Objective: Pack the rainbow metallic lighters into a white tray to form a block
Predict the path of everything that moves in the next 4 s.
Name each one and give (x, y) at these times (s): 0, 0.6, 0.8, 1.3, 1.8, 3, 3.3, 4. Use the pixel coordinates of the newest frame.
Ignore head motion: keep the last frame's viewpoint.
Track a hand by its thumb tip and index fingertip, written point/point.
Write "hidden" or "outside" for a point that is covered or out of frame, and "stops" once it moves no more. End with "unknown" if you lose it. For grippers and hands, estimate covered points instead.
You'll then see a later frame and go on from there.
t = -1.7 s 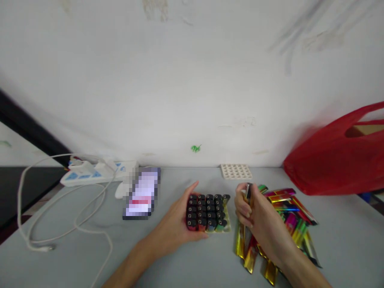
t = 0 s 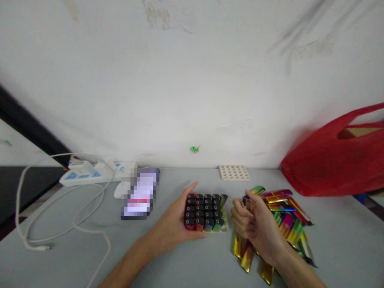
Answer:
gold metallic lighter: (245, 203) (245, 202) (241, 202) (230, 207) (226, 206) stops
green-gold metallic lighter: (238, 242) (238, 242) (238, 242) (238, 242) (238, 242) (233, 235) (225, 230) (232, 215)
right hand: (240, 190)/(249, 217) (241, 190)/(244, 216) (241, 188)/(235, 207) (229, 201)/(227, 198) (227, 207)/(226, 202) (234, 245)/(236, 220) (229, 227)/(234, 220) (234, 204)/(238, 205)

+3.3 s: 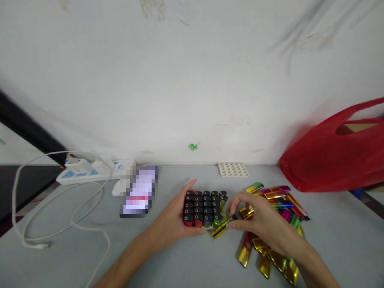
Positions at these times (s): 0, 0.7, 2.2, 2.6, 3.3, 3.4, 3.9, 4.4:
green-gold metallic lighter: (223, 226) (230, 212) (241, 194) (246, 193) (245, 199) stops
right hand: (227, 223)/(232, 216) (232, 201)/(237, 201) (236, 191)/(232, 200) (243, 183)/(239, 196) (240, 186)/(250, 213) (241, 185)/(252, 213) (242, 185)/(252, 213) (242, 188)/(253, 212)

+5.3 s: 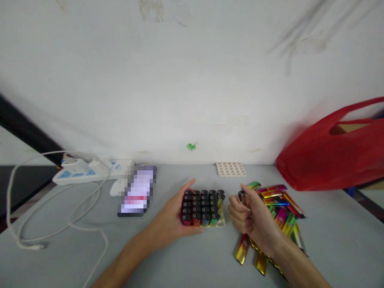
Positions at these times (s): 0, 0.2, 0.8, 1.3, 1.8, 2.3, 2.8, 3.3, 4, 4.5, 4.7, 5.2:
green-gold metallic lighter: (242, 198) (242, 197) (241, 198) (238, 197) (237, 199) (228, 205) (223, 205) stops
silver-gold metallic lighter: hidden hidden hidden hidden hidden hidden (248, 208) (248, 208) (246, 210) (242, 202) (245, 190) (259, 183)
right hand: (237, 185)/(247, 212) (238, 184)/(247, 211) (236, 189)/(246, 211) (236, 184)/(234, 205) (236, 183)/(229, 192) (226, 195)/(223, 197) (223, 206)/(223, 202) (227, 200)/(229, 202) (239, 209)/(241, 206) (233, 195)/(239, 201) (235, 188)/(240, 192) (246, 181)/(248, 184)

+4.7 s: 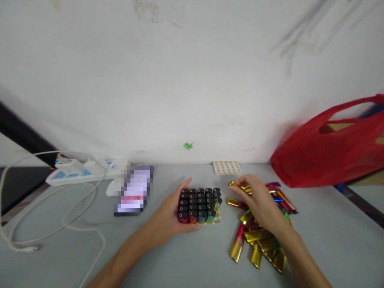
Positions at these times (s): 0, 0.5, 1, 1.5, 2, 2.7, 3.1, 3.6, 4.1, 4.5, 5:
silver-gold metallic lighter: (241, 188) (253, 181) (244, 190) (237, 190) (232, 197) (234, 196) (235, 195) (235, 195) (234, 194) (233, 191) (228, 205)
right hand: (231, 186)/(236, 190) (241, 179)/(243, 182) (240, 178)/(236, 191) (236, 176)/(231, 193) (228, 184)/(236, 211) (230, 187)/(238, 208) (231, 181)/(239, 207) (232, 182)/(240, 207) (230, 185)/(237, 206) (232, 179)/(229, 192) (225, 199)/(226, 197)

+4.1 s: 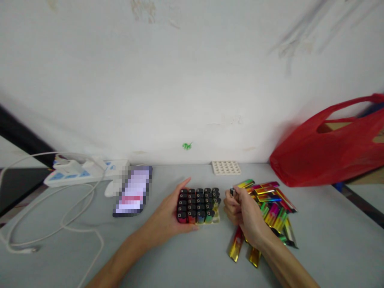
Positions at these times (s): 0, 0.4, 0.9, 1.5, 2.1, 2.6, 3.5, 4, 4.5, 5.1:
silver-gold metallic lighter: (233, 194) (232, 191) (227, 205) (218, 210) stops
pink-gold metallic lighter: (254, 235) (254, 235) (254, 235) (254, 235) (254, 235) (255, 235) (235, 184) (234, 184) (239, 188) (239, 191)
right hand: (229, 185)/(236, 206) (231, 179)/(228, 192) (224, 199)/(224, 197) (216, 211)/(217, 204) (235, 187)/(234, 192) (249, 242)/(244, 234) (233, 180)/(231, 180) (229, 188)/(223, 187) (235, 175)/(239, 200) (233, 180)/(242, 203)

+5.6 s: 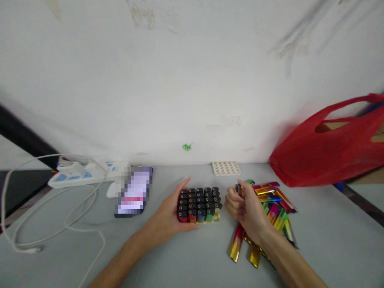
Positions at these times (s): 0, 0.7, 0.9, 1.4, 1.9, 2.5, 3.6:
pink-gold metallic lighter: (238, 190) (237, 191) (237, 191) (238, 191) (240, 189) (236, 191) (220, 215)
right hand: (232, 181)/(242, 202) (233, 179)/(241, 202) (233, 179)/(241, 202) (234, 181)/(242, 202) (235, 178)/(243, 200) (234, 180)/(227, 184) (219, 219)/(222, 213)

